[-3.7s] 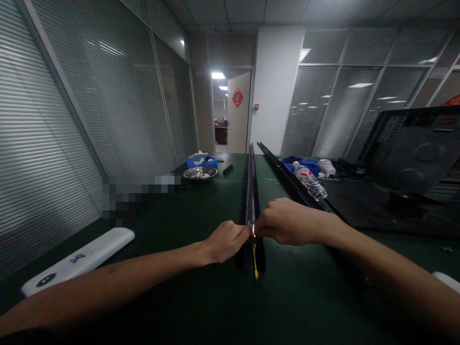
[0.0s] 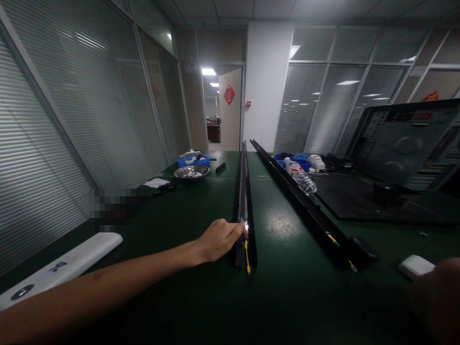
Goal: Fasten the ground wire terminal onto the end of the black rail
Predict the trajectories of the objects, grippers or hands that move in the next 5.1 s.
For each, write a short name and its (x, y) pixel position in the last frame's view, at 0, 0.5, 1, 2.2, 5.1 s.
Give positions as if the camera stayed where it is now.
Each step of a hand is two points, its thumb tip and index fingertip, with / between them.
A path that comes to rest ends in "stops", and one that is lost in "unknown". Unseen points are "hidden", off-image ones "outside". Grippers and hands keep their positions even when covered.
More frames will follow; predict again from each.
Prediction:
metal combination wrench: hidden hidden (304, 255) (259, 221) hidden

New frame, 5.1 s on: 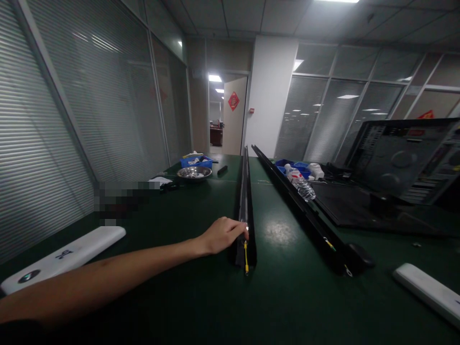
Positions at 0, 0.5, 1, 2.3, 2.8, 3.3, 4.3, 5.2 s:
metal combination wrench: hidden hidden (339, 267) (255, 221) stops

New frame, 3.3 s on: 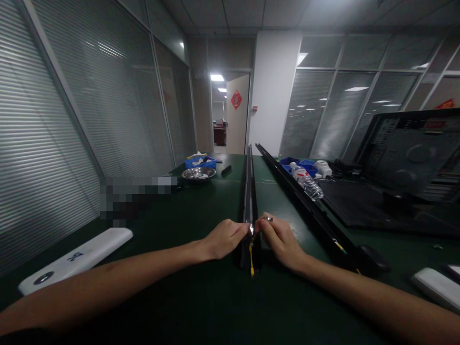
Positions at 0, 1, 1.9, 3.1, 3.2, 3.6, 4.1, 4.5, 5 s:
left hand: (252, 225)/(247, 244) (251, 226)/(248, 244) (253, 232)/(248, 244) (254, 238)/(252, 243) stops
right hand: (260, 222)/(258, 235) (260, 222)/(258, 237) (257, 223)/(256, 233) (268, 215)/(257, 215) (268, 215)/(259, 213) stops

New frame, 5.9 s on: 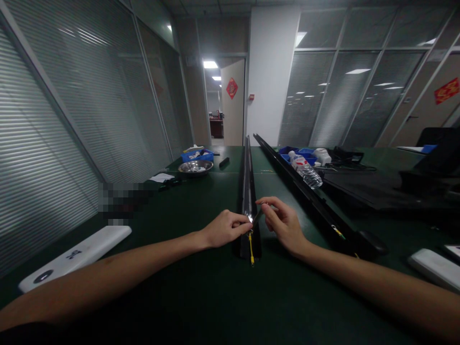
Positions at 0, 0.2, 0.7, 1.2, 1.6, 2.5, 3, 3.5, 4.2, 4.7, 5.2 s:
right hand: (262, 207)/(257, 206) (264, 207)/(257, 207) (262, 207)/(257, 206) (264, 205)/(256, 206) (264, 206)/(256, 208) (265, 206)/(258, 212) (262, 207)/(255, 209) (265, 205)/(258, 213) (267, 205)/(259, 215) (263, 206)/(256, 213) (263, 206)/(255, 211)

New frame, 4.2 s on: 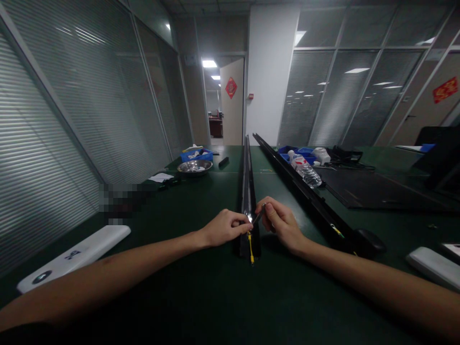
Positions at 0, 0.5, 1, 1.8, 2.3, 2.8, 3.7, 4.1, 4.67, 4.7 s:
right hand: (266, 204)/(258, 214) (262, 205)/(256, 212) (263, 205)/(255, 211) (264, 206)/(257, 214) (262, 207)/(256, 214) (262, 209)/(258, 216) (255, 215)/(250, 214) (254, 212)/(251, 211) stops

